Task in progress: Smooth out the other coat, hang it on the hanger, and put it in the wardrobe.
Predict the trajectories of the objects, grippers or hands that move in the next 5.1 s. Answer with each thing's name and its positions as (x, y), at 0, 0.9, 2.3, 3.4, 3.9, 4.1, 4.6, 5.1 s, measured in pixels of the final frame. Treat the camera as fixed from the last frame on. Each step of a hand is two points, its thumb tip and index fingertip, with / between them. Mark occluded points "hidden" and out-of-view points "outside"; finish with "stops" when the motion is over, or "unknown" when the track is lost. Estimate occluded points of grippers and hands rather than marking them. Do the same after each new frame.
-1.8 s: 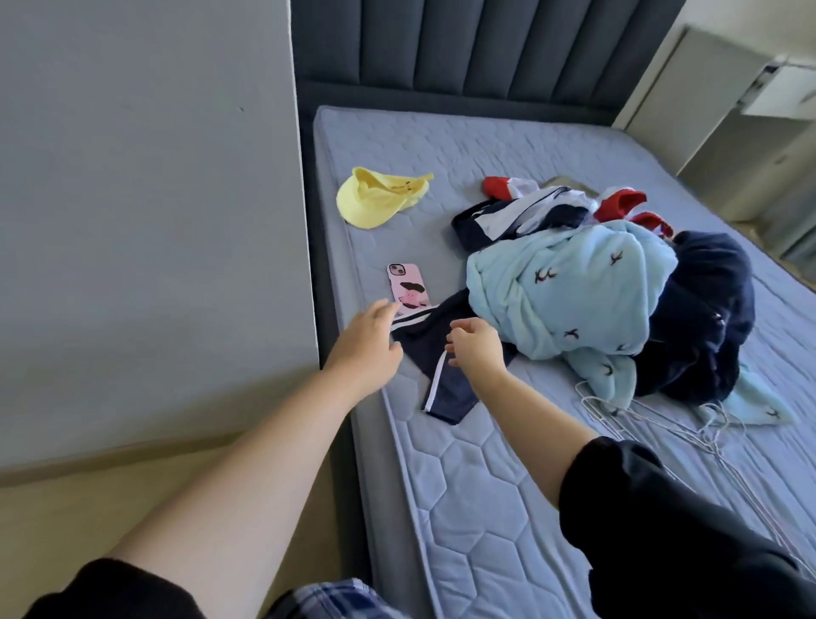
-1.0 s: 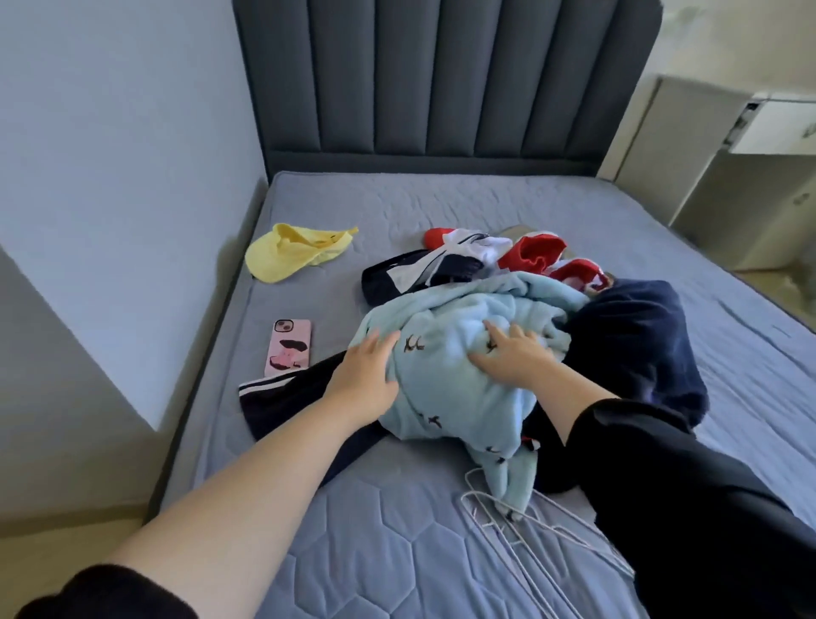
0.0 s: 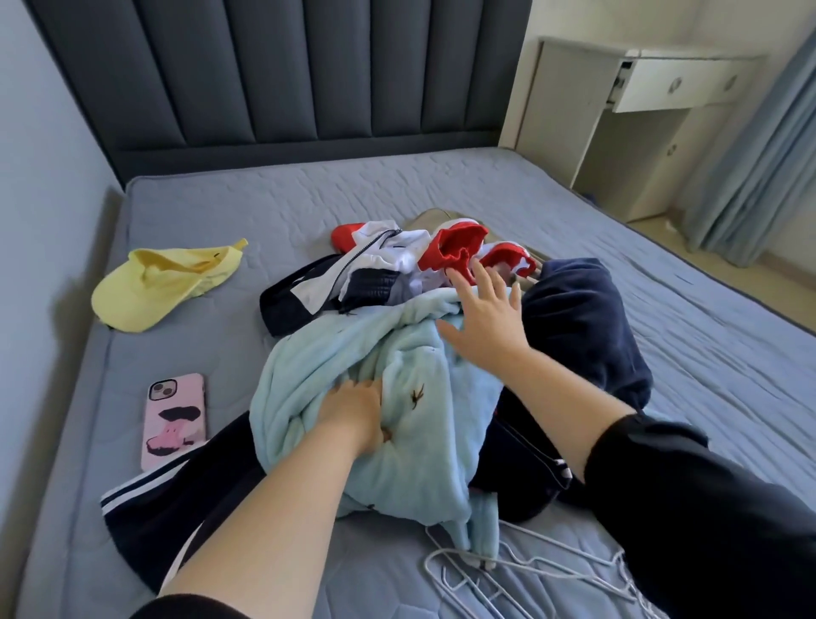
khaki zip-up jacket: (436, 219) (436, 219) (556, 291) (289, 342) (221, 379) (170, 416) (208, 470) (215, 501)
light blue fleece garment: (389, 402) (427, 439) (416, 435) (454, 388) stops
left hand: (387, 425)/(383, 374) (412, 401)/(412, 380) (386, 405)/(388, 385) (55, 429)/(93, 402) outside outside outside outside
right hand: (439, 318)/(452, 272) (467, 383)/(498, 397) (507, 308)/(505, 318) (265, 423)/(222, 347) (4, 339)/outside outside outside/(238, 563) (169, 574)/(188, 544)

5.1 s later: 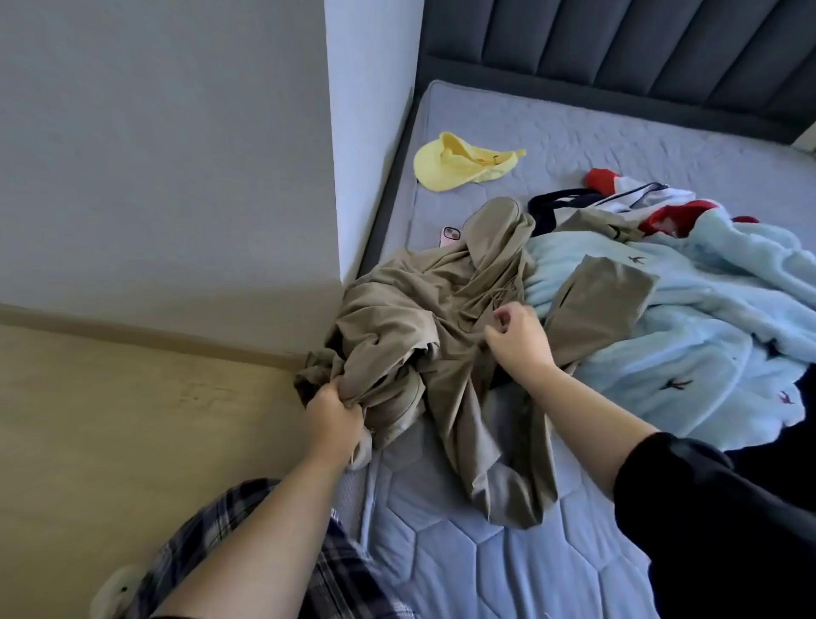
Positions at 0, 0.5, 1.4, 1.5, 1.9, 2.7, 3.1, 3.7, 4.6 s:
khaki zip-up jacket: (433, 332) (419, 327) (406, 372) (402, 380) (399, 371) (384, 369) (388, 363) (395, 353) (376, 353)
left hand: (347, 406)/(353, 390) (384, 403)/(385, 340) (390, 377)/(394, 366) (376, 368)/(390, 359) (364, 361)/(355, 359) (299, 393)/(298, 367) (383, 398)/(364, 374) (380, 379)/(377, 371) (281, 293)/(295, 299)
right hand: (486, 325)/(492, 318) (456, 365)/(442, 368) (377, 328)/(371, 334) (369, 329)/(362, 338) (427, 344)/(395, 304) (428, 355)/(407, 343) (437, 314)/(429, 314) (459, 255)/(452, 257) (417, 207)/(439, 241)

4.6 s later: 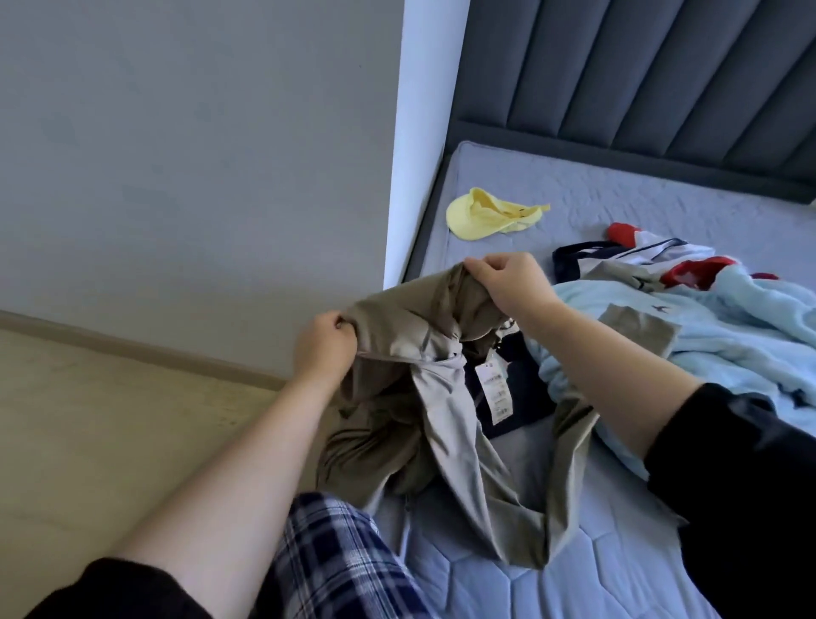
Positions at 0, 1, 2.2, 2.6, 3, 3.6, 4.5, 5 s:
khaki zip-up jacket: (421, 383) outside outside outside outside (21, 446) (104, 487) (136, 466)
right hand: (464, 257)/(480, 286) outside outside outside outside outside (263, 171)/(238, 194) (274, 177)/(269, 183)

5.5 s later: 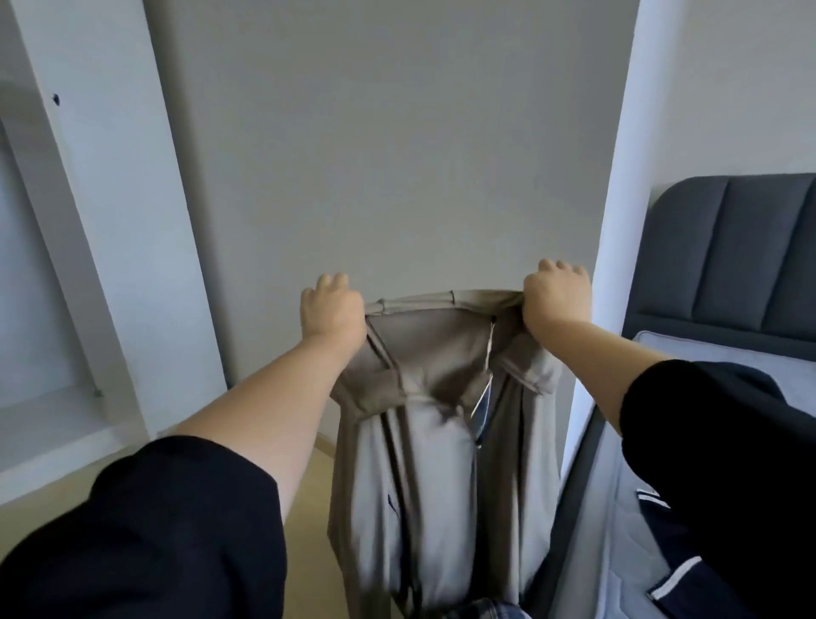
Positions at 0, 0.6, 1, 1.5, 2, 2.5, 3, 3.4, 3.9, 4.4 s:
khaki zip-up jacket: (444, 466) (509, 411) (736, 311) outside outside outside outside outside outside outside
left hand: (343, 305)/(348, 299) (406, 179)/(416, 181) outside (620, 259)/(628, 264) (627, 423)/(637, 435) (655, 561)/(628, 505) (524, 562)/(520, 555) (548, 549)/(549, 523) outside outside
right hand: (543, 292)/(535, 293) (702, 185)/(667, 172) outside outside outside (706, 557)/(717, 522) outside/(680, 605) outside/(684, 608) outside outside

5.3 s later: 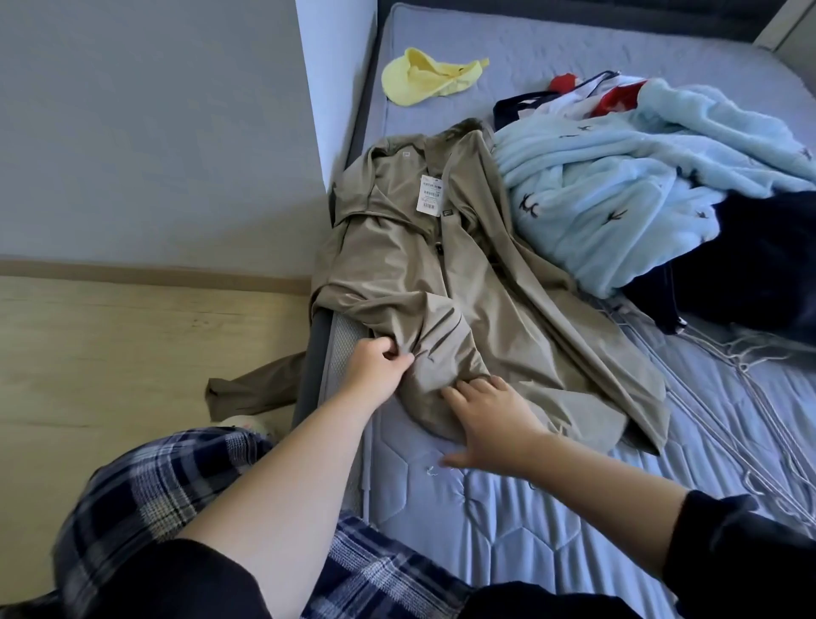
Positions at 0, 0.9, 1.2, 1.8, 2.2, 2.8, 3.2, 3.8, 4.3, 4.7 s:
khaki zip-up jacket: (446, 287) (425, 267) (421, 265) (431, 259) (434, 274) (433, 271) (430, 274) (439, 309) (433, 327) (452, 343)
left hand: (412, 354)/(400, 362) (376, 319)/(393, 323) (362, 323)/(366, 301) (345, 287)/(376, 293) (320, 316)/(331, 309) (282, 312)/(290, 292) (265, 309)/(266, 290) (318, 320)/(339, 304) (302, 423)/(301, 417) (488, 432)/(490, 397)
right hand: (440, 456)/(450, 398) (439, 328)/(444, 330) (517, 298)/(502, 290) (553, 197)/(539, 173) (406, 409)/(417, 385) (428, 337)/(431, 350) (541, 346)/(525, 328) (462, 338)/(457, 337) (516, 343)/(525, 338) (588, 502)/(581, 508)

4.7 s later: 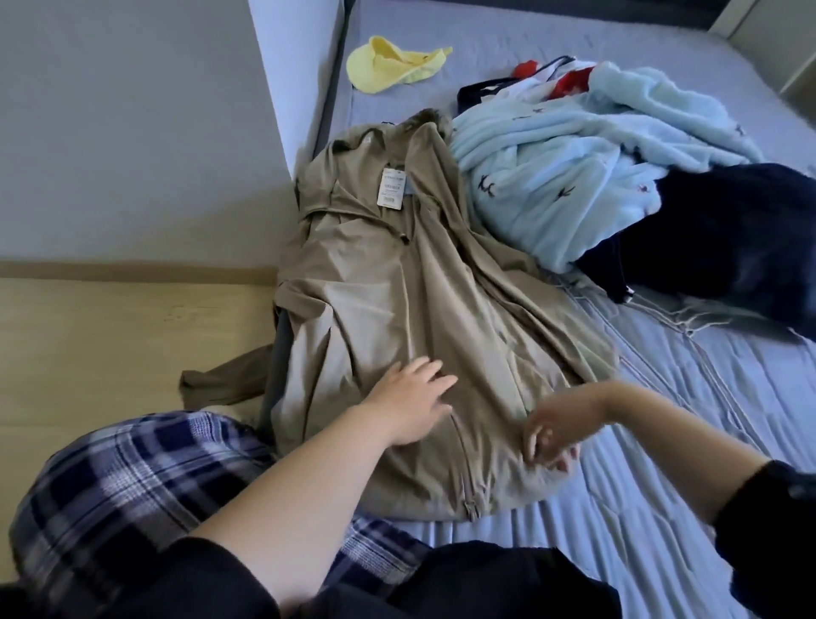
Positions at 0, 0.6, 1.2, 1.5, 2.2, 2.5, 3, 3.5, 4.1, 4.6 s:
khaki zip-up jacket: (414, 319) (421, 318) (432, 316) (427, 312) (431, 311) (440, 312) stops
pale wire hanger: (708, 370) (708, 370) (708, 370) (708, 370) (708, 370) (708, 370) (733, 379) outside outside outside
left hand: (449, 400)/(452, 369) (408, 375)/(405, 333) (397, 363)/(396, 325) (398, 364)/(398, 328) (419, 365)/(419, 323) (513, 420)/(515, 375) (515, 418)/(523, 373) (510, 421)/(520, 379) (559, 340)/(575, 272) (658, 304)/(676, 254)
right hand: (541, 459)/(535, 464) (666, 313)/(696, 294) (580, 330)/(581, 333) (545, 350)/(556, 357) (550, 380)/(547, 347) (603, 382)/(595, 367) (733, 399)/(727, 395) (798, 418)/(796, 422) outside/(815, 395) outside

